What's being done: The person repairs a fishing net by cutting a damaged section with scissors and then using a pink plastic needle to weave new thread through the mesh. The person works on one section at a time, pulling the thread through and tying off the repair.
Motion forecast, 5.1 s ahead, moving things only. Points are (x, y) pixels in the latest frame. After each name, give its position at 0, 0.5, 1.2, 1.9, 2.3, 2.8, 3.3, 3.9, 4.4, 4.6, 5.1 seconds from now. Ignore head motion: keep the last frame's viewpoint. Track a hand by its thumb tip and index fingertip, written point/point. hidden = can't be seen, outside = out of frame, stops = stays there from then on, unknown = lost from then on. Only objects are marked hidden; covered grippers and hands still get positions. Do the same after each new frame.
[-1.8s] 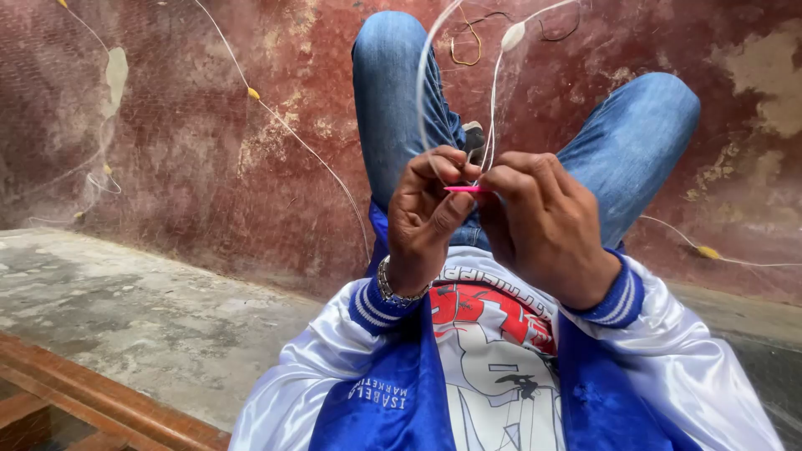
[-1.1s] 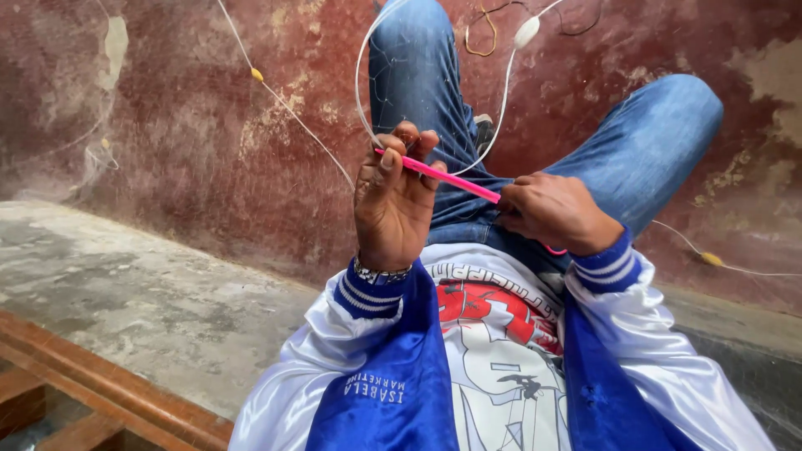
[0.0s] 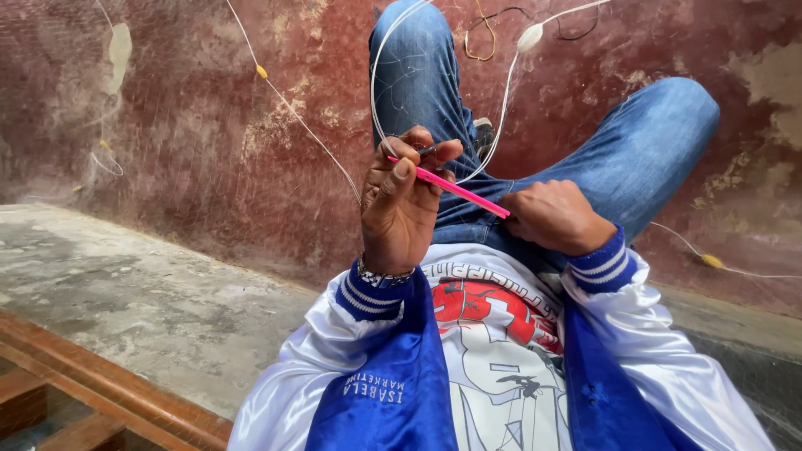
pink plastic netting needle: (449, 187) (464, 204) (485, 220) (499, 166) (492, 248) (500, 257) (509, 267) (509, 267) (509, 267) (509, 267) hidden
pink-handled scissors: hidden hidden (542, 195) (544, 176) (572, 243) (546, 260) (515, 249) (533, 246) (637, 92) outside outside
fishing net with white cord and floats: (420, 148) (452, 170) (489, 178) (491, 125) (488, 7) (485, 29) (506, 60) (542, 48) (555, 32) outside outside
left hand: (407, 165)/(410, 160) (428, 178)/(432, 174) (456, 192)/(460, 188) (484, 135)/(486, 132) outside outside/(488, 4) (497, 22)/(514, 31) outside/(567, 9) outside outside outside
right hand: (512, 226)/(521, 215) (537, 180)/(524, 170) (513, 196)/(521, 175) (506, 172)/(507, 156) (494, 235)/(505, 242) (475, 243)/(484, 238) (502, 245)/(506, 243) (529, 253)/(531, 243) (647, 78)/(642, 75) outside outside

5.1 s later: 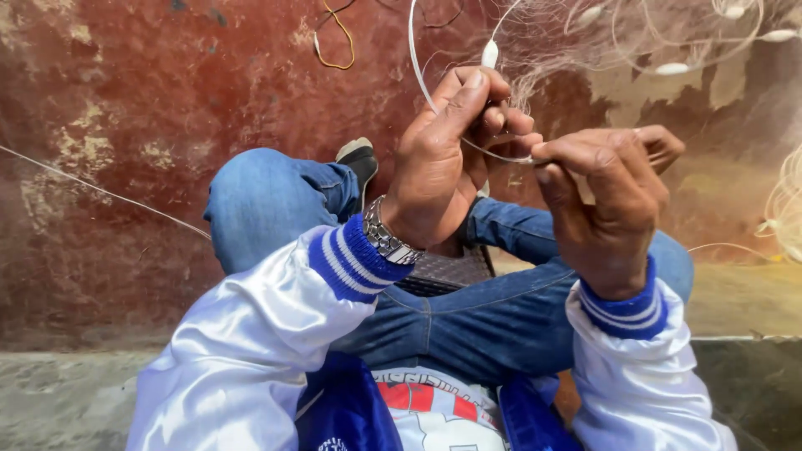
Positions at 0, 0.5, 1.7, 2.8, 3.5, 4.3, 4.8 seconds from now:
pink-handled scissors: (539, 160) (543, 156) (549, 186) (496, 193) (502, 189) (506, 184) (494, 186)
fishing net with white cord and floats: (495, 150) (507, 136) (453, 162) (454, 175) (455, 176) (464, 176) (465, 181)
left hand: (476, 79)/(499, 92) (499, 45)/(523, 62) (355, 114)/(376, 115) (408, 130)/(430, 129) (438, 160)/(432, 132) (443, 159)/(440, 141) (451, 168)/(453, 152)
right hand: (547, 159)/(540, 156) (558, 136)/(551, 134) (550, 162)/(543, 156) (483, 192)/(480, 184) (480, 192)/(486, 177) (487, 186)/(493, 173) (479, 184)/(487, 176)

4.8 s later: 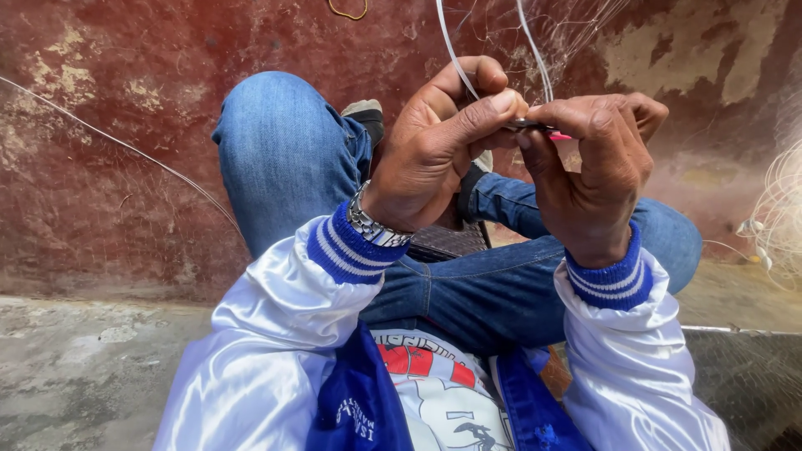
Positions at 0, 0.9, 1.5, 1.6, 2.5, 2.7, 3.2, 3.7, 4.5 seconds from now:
pink-handled scissors: (545, 129) (558, 139) (565, 155) (578, 151) (640, 129) (580, 131) (570, 124) (569, 131) (570, 132)
fishing net with white cord and floats: (514, 120) (514, 131) (516, 147) (533, 151) (531, 138) (526, 136) stops
left hand: (505, 101)/(505, 86) (503, 100)/(502, 85) (502, 119)/(496, 101) (519, 136)/(512, 125) (495, 101)/(477, 99) (496, 94)/(467, 101) (507, 104)/(472, 106) (515, 110)/(479, 110) (515, 113)/(482, 106)
right hand: (529, 125)/(537, 119) (539, 134)/(536, 122) (583, 130)/(571, 125) (607, 126)/(589, 116) (630, 119)/(630, 108) (559, 120)/(559, 114) (545, 111)/(555, 115) (541, 123)/(546, 116) (541, 123)/(546, 117)

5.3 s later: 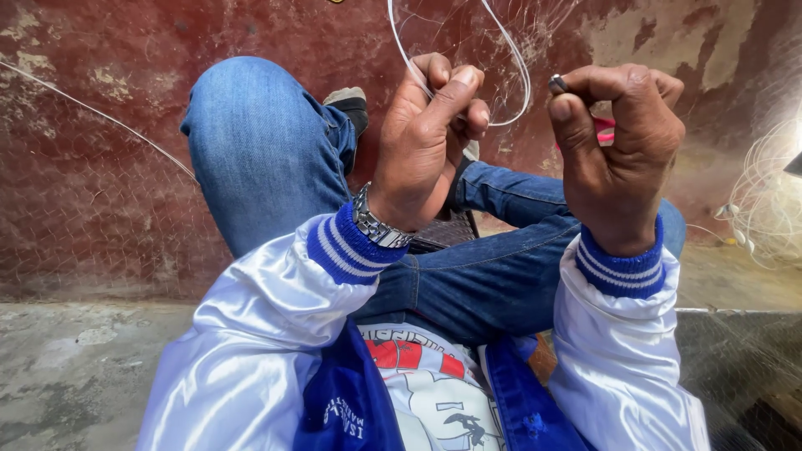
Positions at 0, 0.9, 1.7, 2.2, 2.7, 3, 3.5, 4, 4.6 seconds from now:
pink-handled scissors: (586, 115) (549, 123) (558, 124) (560, 119) (544, 120) (564, 118) (530, 136) (533, 136) (553, 133)
fishing net with white cord and floats: (497, 119) (498, 121) (505, 129) (502, 125) (496, 123) (491, 119) (481, 122) (469, 111) (492, 126)
left hand: (469, 75)/(445, 81) (469, 71)/(455, 83) (473, 75)/(452, 87) (469, 73)/(453, 88) (476, 75)/(456, 91) (478, 81)/(458, 86) (454, 53)/(468, 94) (421, 47)/(448, 95) (428, 52)/(454, 105)
right hand: (559, 94)/(565, 94) (520, 110)/(530, 109) (527, 108)/(527, 114) (529, 106)/(542, 105) (519, 105)/(525, 105) (532, 100)/(540, 90) (504, 130)/(505, 78) (504, 129)/(498, 104) (544, 113)/(544, 110)

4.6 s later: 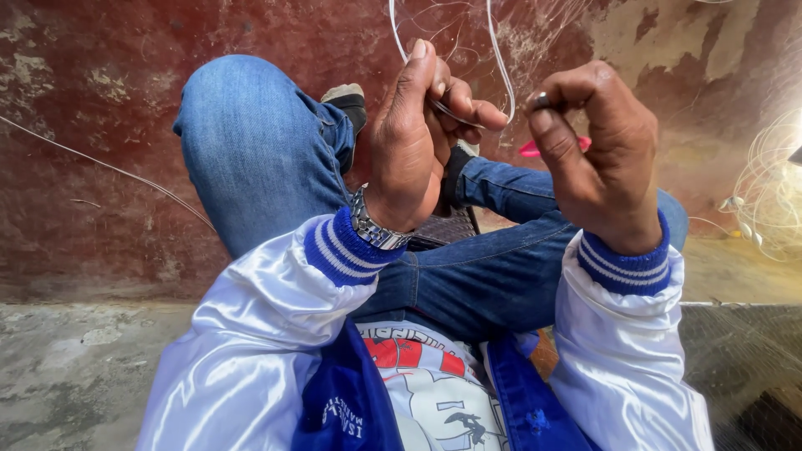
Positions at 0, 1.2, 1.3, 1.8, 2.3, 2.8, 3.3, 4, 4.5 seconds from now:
pink-handled scissors: (549, 128) (563, 114) (570, 110) (578, 110) (563, 90) (574, 104) (568, 104) stops
fishing net with white cord and floats: (486, 121) (485, 120) (489, 125) (494, 130) (501, 112) (504, 103) (511, 94) stops
left hand: (419, 48)/(448, 101) (472, 73)/(424, 108) (480, 74)/(444, 71) (463, 55)/(498, 59) (500, 83)/(512, 90) (499, 89)/(506, 100) (504, 92)/(513, 92) stops
right hand: (539, 108)/(539, 105) (542, 113)/(543, 106) (555, 107)/(553, 100) (552, 93)/(548, 90) (556, 84)/(558, 86) (542, 91)/(565, 75) (542, 86)/(552, 68) (537, 88)/(549, 67) (539, 88)/(545, 70)

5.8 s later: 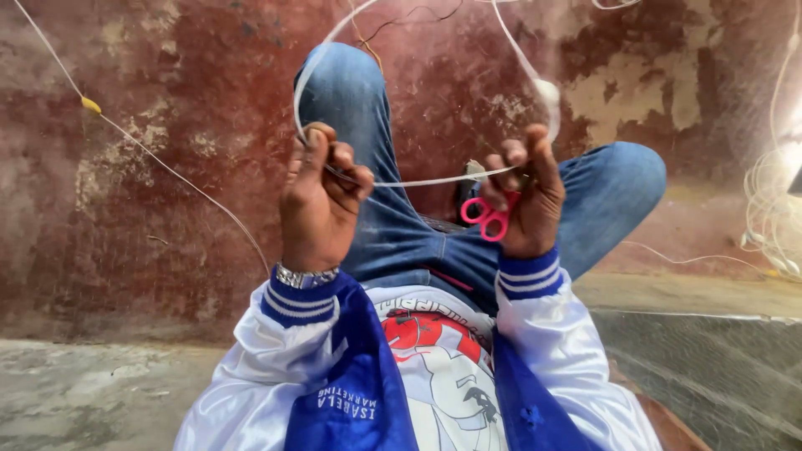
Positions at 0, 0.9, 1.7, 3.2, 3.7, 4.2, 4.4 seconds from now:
pink plastic netting needle: (451, 281) (451, 281) (451, 281) (451, 281) (451, 281) (451, 281) (430, 271)
pink-handled scissors: (501, 209) (582, 224) (553, 218) (518, 210) (507, 202) (499, 219) (495, 226)
fishing net with white cord and floats: (420, 182) (488, 163) (524, 167) (460, 117) (449, 96) (428, 8) (444, 14)
left hand: (310, 137)/(326, 135) (376, 104)/(391, 103) (468, 91)/(506, 100) (482, 7)/(489, 7) outside outside outside
right hand: (545, 148)/(533, 128) (629, 189)/(627, 180) (577, 193)/(585, 182) (535, 187)/(541, 177) (523, 179)/(529, 168) (478, 200)/(472, 194) (437, 234)/(437, 228)

